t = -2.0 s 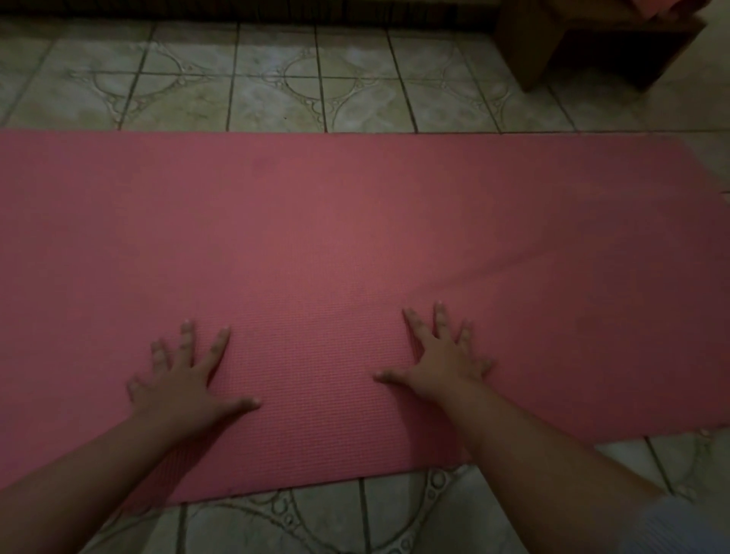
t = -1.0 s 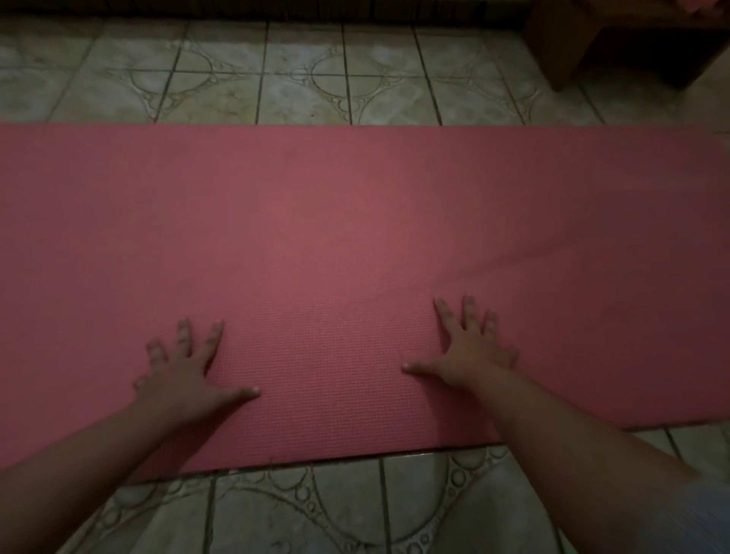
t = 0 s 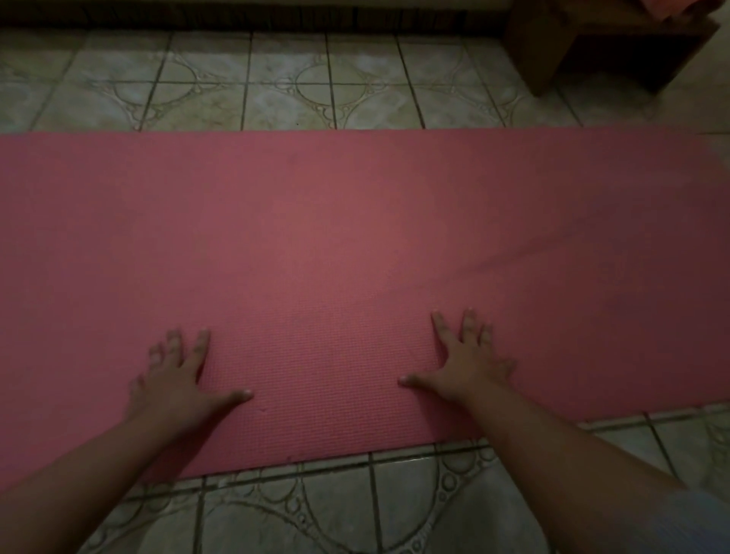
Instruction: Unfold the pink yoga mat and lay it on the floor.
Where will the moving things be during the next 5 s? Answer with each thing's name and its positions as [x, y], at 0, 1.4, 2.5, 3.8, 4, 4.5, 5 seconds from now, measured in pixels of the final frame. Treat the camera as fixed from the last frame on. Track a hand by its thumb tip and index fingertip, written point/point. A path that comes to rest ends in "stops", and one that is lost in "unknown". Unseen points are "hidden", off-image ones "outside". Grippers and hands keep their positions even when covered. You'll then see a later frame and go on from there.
pink yoga mat: [299, 268] [306, 246] [311, 236] [313, 224] [314, 223] [315, 220] [307, 203]
left hand: [250, 389]/[201, 325] [293, 375]/[256, 304] [272, 353]/[242, 288] [296, 350]/[259, 283] [298, 349]/[261, 283] [300, 345]/[263, 279] [301, 336]/[272, 290]
right hand: [399, 381]/[437, 310] [413, 354]/[449, 296] [401, 333]/[432, 277] [417, 319]/[455, 271] [399, 325]/[434, 271] [402, 321]/[433, 267] [414, 329]/[438, 289]

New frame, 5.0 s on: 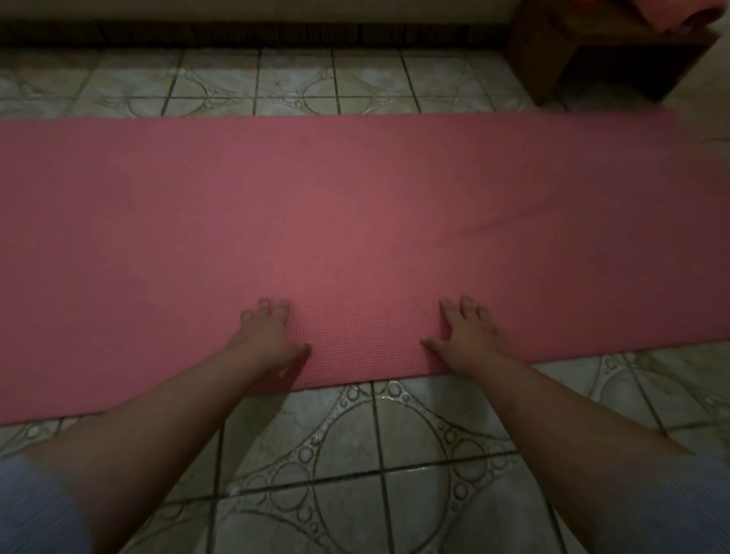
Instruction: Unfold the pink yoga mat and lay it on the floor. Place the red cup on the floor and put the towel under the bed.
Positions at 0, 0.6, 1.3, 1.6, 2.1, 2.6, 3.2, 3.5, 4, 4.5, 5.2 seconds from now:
folded orange towel with white stripes: [678, 14] [678, 14] [678, 14] [678, 14] [678, 14] [678, 14] [678, 14] [678, 14] [678, 14] [662, 7] [638, 8]
left hand: [311, 344]/[282, 298] [402, 407]/[367, 376] unknown
right hand: [422, 336]/[446, 296] [519, 439]/[518, 445] unknown

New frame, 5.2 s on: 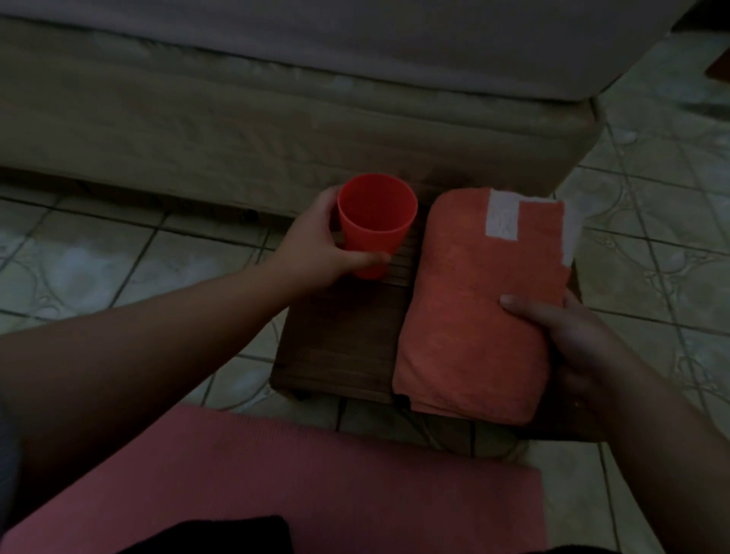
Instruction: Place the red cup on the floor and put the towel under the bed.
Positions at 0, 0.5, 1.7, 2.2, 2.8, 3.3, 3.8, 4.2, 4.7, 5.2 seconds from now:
red plastic cup: [375, 222] [190, 217] [118, 273] stops
folded orange towel with white stripes: [485, 306] [396, 285] [388, 291] [389, 290] [386, 295] [384, 299] [382, 301] [382, 277] [382, 286] [384, 286]
left hand: [387, 261]/[361, 191] [207, 248]/[164, 188] [148, 292]/[90, 262] [317, 202]/[302, 193] [403, 187]/[400, 187] [405, 184]/[395, 186] [360, 284]/[334, 211] [374, 267]/[341, 200] [368, 272]/[333, 202] [383, 284]/[345, 216]
right hand: [503, 302]/[505, 274] [401, 277]/[425, 248] [407, 290]/[431, 245] [426, 207]/[453, 205] [422, 192]/[438, 192] [433, 183]/[434, 195] [418, 256]/[463, 231] [366, 309]/[453, 199] [401, 290]/[463, 221] [414, 268]/[424, 263]

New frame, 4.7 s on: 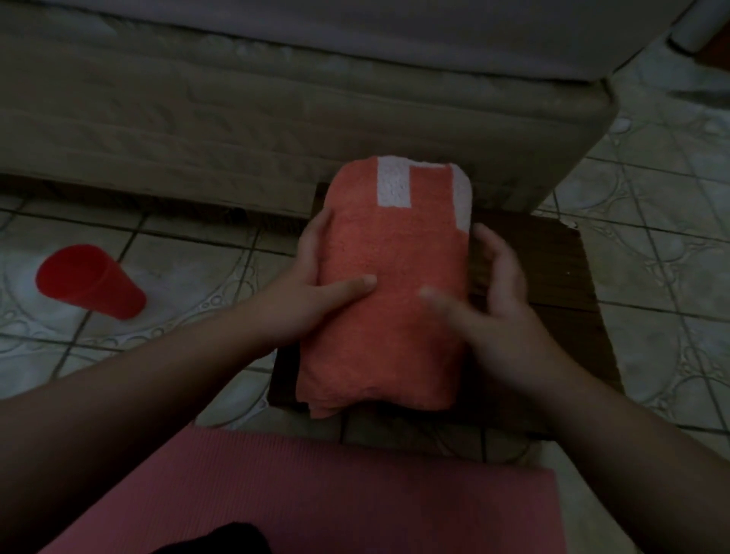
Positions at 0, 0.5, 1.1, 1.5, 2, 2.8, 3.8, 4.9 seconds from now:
folded orange towel with white stripes: [388, 288] [389, 287] [382, 292] [323, 298] [148, 285] [209, 317] stops
left hand: [372, 274]/[329, 197] [389, 286]/[342, 213] [382, 295]/[334, 224] [318, 300]/[281, 239] [119, 276]/[118, 226] [190, 315]/[181, 273] [204, 297]/[181, 268] [186, 422]/[190, 331]
right hand: [414, 294]/[474, 213] [422, 267]/[431, 261] [408, 272]/[443, 232] [345, 274]/[386, 224] [157, 263]/[224, 220] [211, 317]/[259, 287] [211, 323]/[263, 290] [193, 257]/[213, 230]

